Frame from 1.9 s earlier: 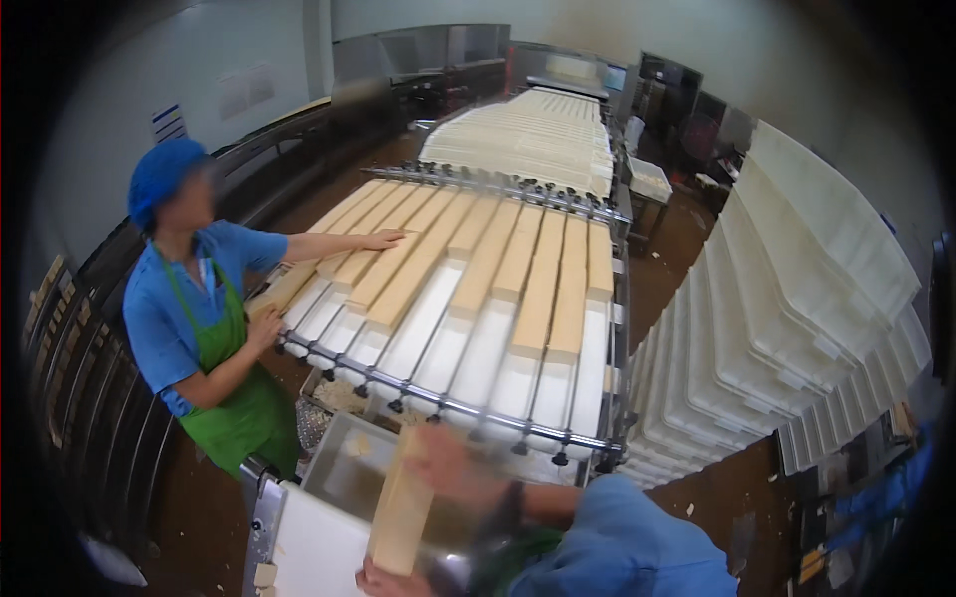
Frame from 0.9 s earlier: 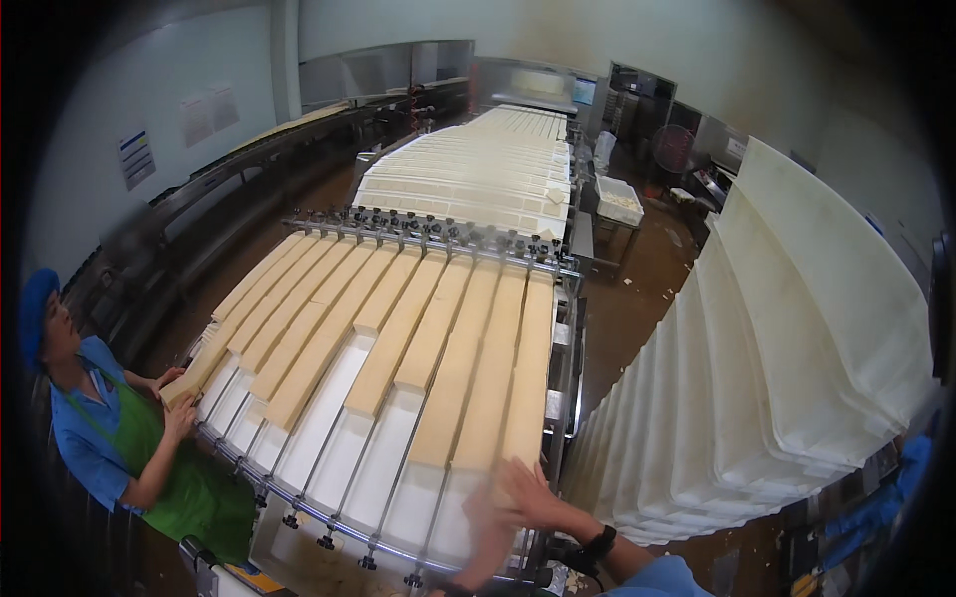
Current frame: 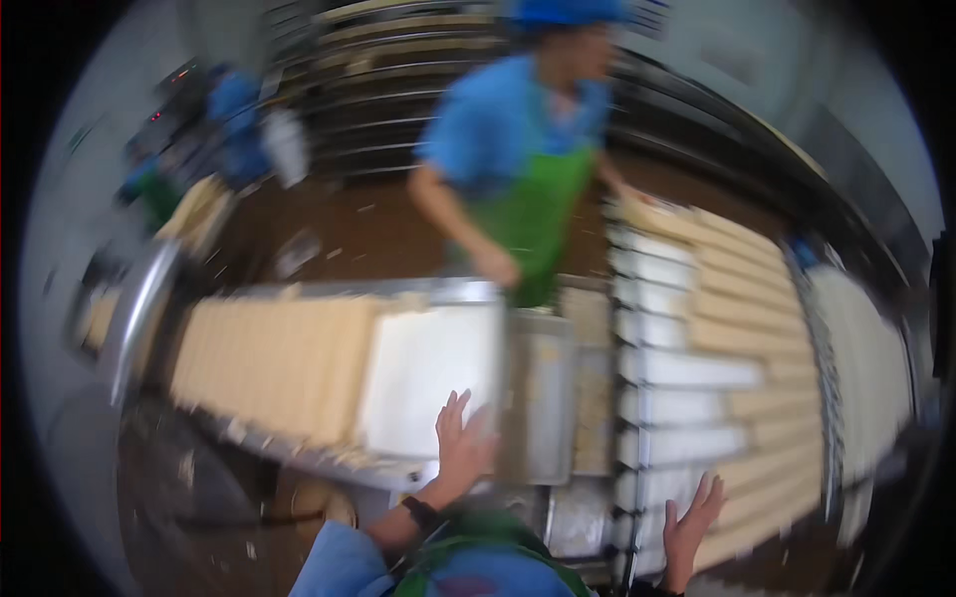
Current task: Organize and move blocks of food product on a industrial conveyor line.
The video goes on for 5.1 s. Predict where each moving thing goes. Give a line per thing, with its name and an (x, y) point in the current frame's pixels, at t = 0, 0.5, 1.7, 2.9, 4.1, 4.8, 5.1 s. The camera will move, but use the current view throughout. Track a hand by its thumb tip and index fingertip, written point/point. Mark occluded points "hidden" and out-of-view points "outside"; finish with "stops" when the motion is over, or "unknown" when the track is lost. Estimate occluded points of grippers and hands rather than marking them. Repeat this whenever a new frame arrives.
long stack of crackers: (347, 373) (332, 376) (526, 362) (734, 329) (746, 363) stops
long stack of crackers: (323, 372) (323, 372) (323, 372) (323, 372) (323, 372) (367, 383) (379, 372)
small bunch of crackers: hidden hidden hidden (641, 365) (600, 344) hidden hidden
left hand: (491, 436)/(480, 403) (357, 444)/(322, 433) (466, 414)/(446, 375) (634, 373)/(633, 341) (388, 449)/(371, 431) (389, 445)/(348, 435) (400, 440)/(360, 428)
right hand: (666, 503)/(703, 473) (356, 335)/(361, 314) (559, 354)/(589, 343) (672, 367)/(703, 346) (604, 347)/(610, 340) (373, 328)/(384, 309) (385, 325)/(395, 303)

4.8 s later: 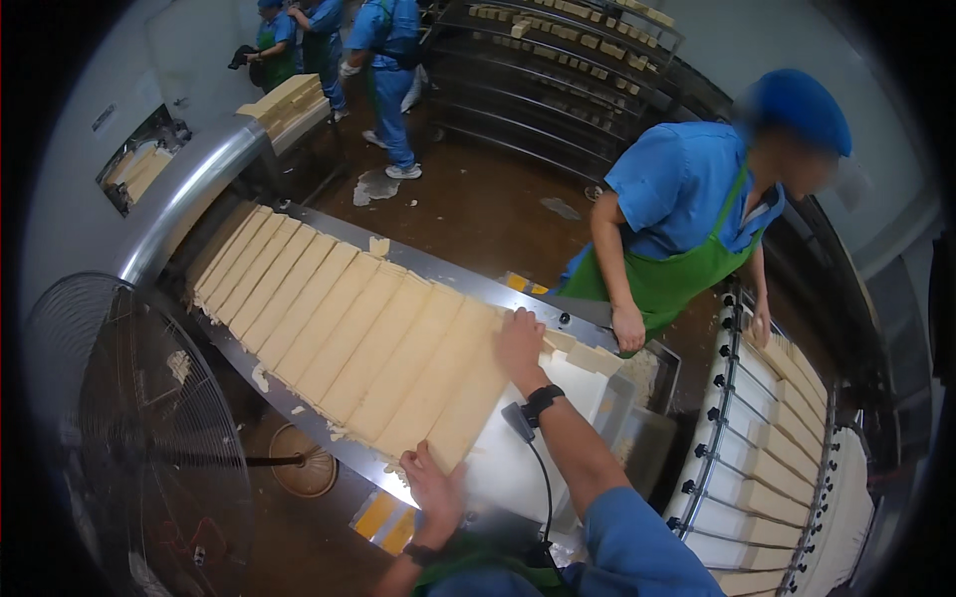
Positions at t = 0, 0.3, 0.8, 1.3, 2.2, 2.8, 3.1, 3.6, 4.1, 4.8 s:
long stack of crackers: (472, 400) (501, 391) (601, 441) (707, 499) (759, 560) (736, 555) stops
long stack of crackers: hidden hidden hidden hidden hidden hidden (467, 385) (458, 388) (527, 419) (698, 520)
left hand: (463, 468)/(422, 443) (475, 465)/(436, 438) (497, 481)/(469, 434) (592, 491)/(593, 452) (696, 541)/(713, 531) (558, 493)/(567, 465) (415, 467)/(377, 450) (449, 465)/(416, 436) (483, 470)/(469, 434) (619, 512)/(643, 481)
right hand: (489, 333)/(509, 318) (503, 334)/(523, 316) (568, 377)/(590, 372) (686, 466)/(700, 462) (693, 536)/(715, 532) (661, 481)/(691, 459) (501, 426)/(503, 391) (482, 334)/(497, 320) (571, 378)/(592, 370) (715, 506)/(729, 510)

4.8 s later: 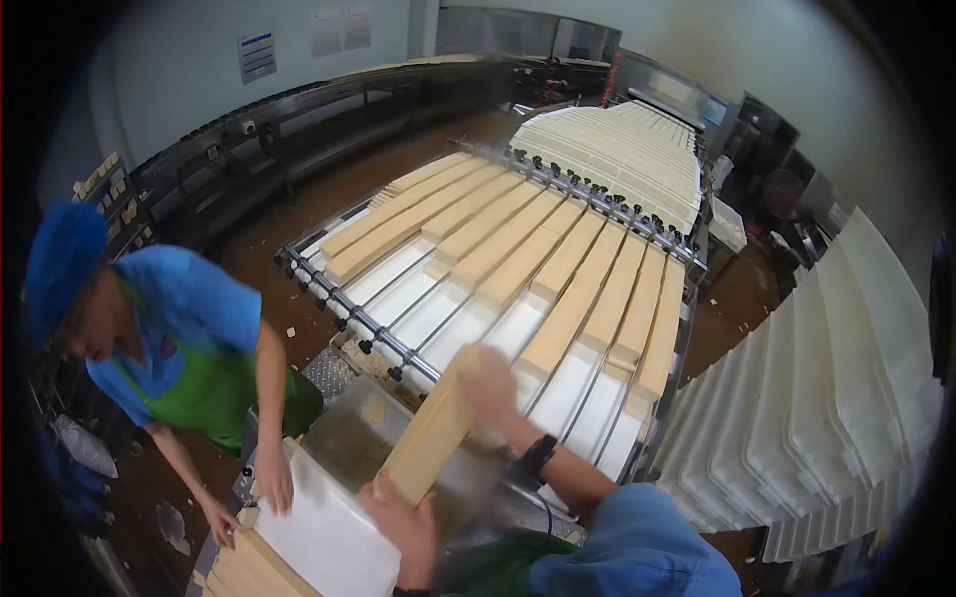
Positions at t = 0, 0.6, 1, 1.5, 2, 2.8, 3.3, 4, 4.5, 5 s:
long stack of crackers: (432, 430) (488, 345) (495, 330) (505, 330) (505, 330) (505, 330) (505, 330) (505, 330) hidden hidden
long stack of crackers: hidden hidden outside outside (287, 593) (357, 515) (550, 408) (572, 366) (566, 379) (566, 379)
small bunch of crackers: hidden hidden hidden hidden hidden hidden hidden (471, 464) outside outside
left hand: (413, 496)/(376, 476) (452, 388)/(446, 351) (420, 422)/(401, 395) outside outside (375, 568)/(335, 565) (533, 448)/(516, 421) (467, 473)/(448, 441) outside outside
right hand: (454, 374)/(470, 351) (485, 332)/(503, 315) (469, 377)/(467, 340) (285, 549)/(263, 536) (252, 556)/(243, 540) (357, 466)/(366, 440) (564, 355)/(574, 348) (524, 444)/(517, 411) (343, 567)/(312, 553) (242, 569)/(230, 549)

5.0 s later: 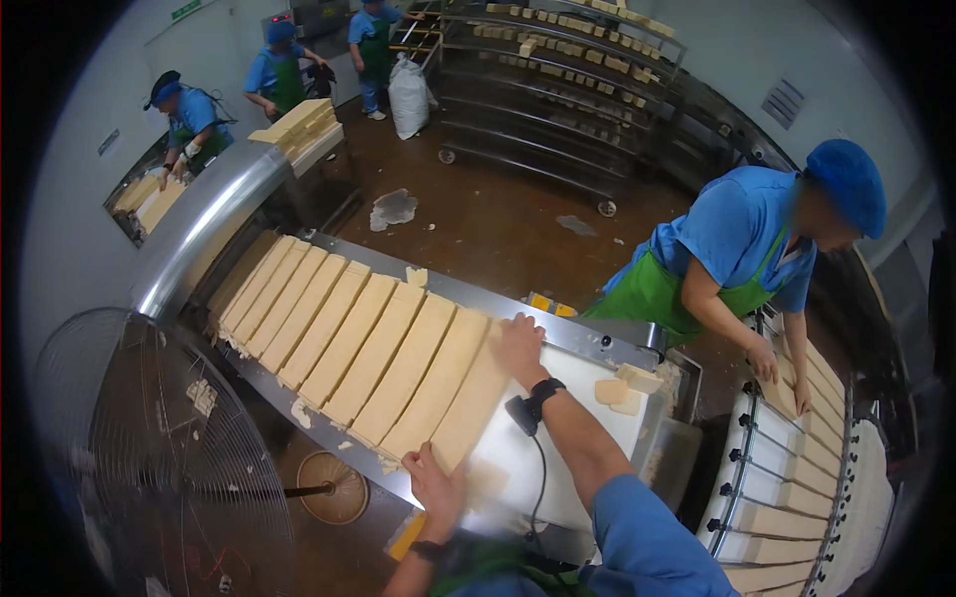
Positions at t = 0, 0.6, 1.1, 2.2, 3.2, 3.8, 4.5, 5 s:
long stack of crackers: (475, 396) (555, 426) (661, 501) outside (718, 591) stops
long stack of crackers: hidden hidden hidden hidden hidden (431, 381) (442, 378) (481, 396)
left hand: (463, 466)/(428, 444) (490, 474)/(483, 431) (607, 520)/(621, 486) outside (594, 509)/(603, 488) (452, 463)/(424, 443) (436, 444)/(396, 420) (459, 446)/(423, 415)
right hand: (491, 341)/(508, 324) (596, 394)/(616, 391) (713, 508)/(725, 509) outside (687, 545)/(717, 525) (485, 353)/(490, 328) (458, 324)/(470, 309) (498, 342)/(515, 336)

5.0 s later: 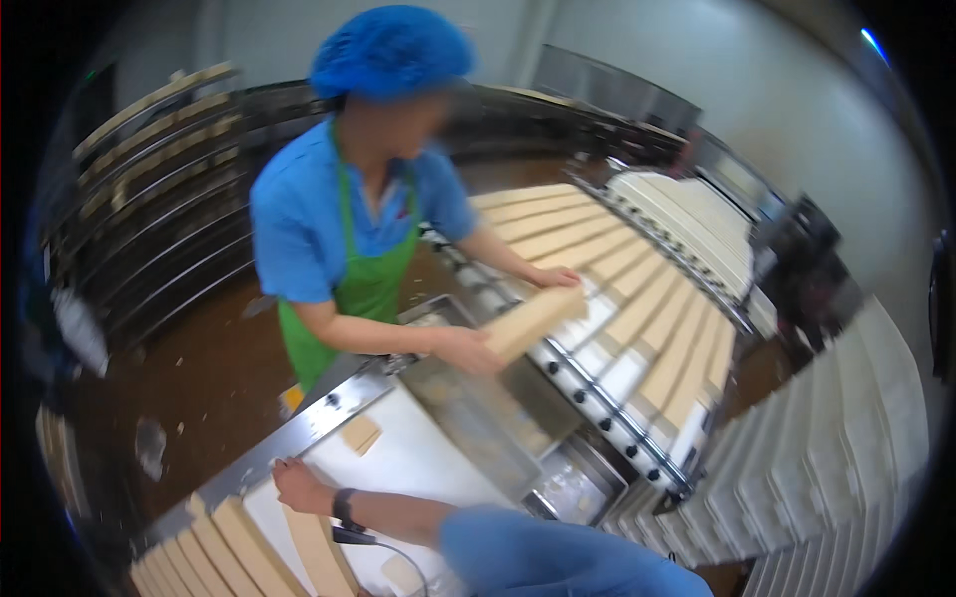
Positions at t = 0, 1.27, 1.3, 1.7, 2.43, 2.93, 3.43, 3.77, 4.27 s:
long stack of crackers: (318, 545) (691, 447) (689, 448) (686, 437) (684, 438) (696, 423) (704, 413) (708, 406) hidden
left hand: (361, 587)/outside (666, 499)/(665, 464) (669, 498)/(666, 466) (672, 478)/(660, 457) (672, 478)/(662, 454) (672, 468)/(666, 442) (656, 467)/(656, 433) (528, 463)/(511, 449) (663, 528)/(653, 507)
right hand: (279, 493)/(281, 475) (696, 403)/(693, 405) (693, 404)/(690, 407) (698, 390)/(695, 392) (691, 399)/(693, 394) (706, 386)/(711, 382) (660, 469)/(668, 437) (662, 458)/(668, 427) (789, 548)/(807, 542)

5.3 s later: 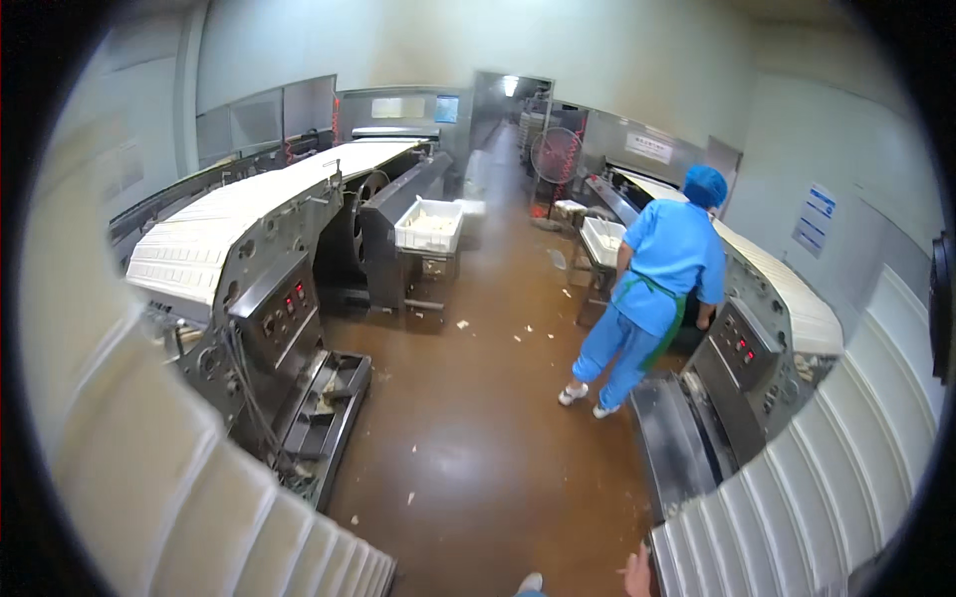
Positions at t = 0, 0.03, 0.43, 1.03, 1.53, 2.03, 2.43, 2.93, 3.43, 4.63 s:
left hand: (473, 557)/(478, 550) (485, 537)/(489, 532) (437, 415)/(432, 425) (530, 216)/(524, 212) (509, 182)/(497, 177) (482, 173)/(471, 168) (464, 152)/(458, 144) (436, 150)/(428, 141) (431, 152)/(430, 149) (441, 156)/(439, 157)
right hand: (627, 559)/(638, 544) (644, 544)/(655, 530) (527, 325)/(528, 313) (560, 218)/(563, 215) (544, 193)/(546, 192) (491, 155)/(489, 152) (467, 146)/(465, 143) (433, 144)/(433, 140) (431, 145)/(430, 144) (441, 146)/(439, 144)

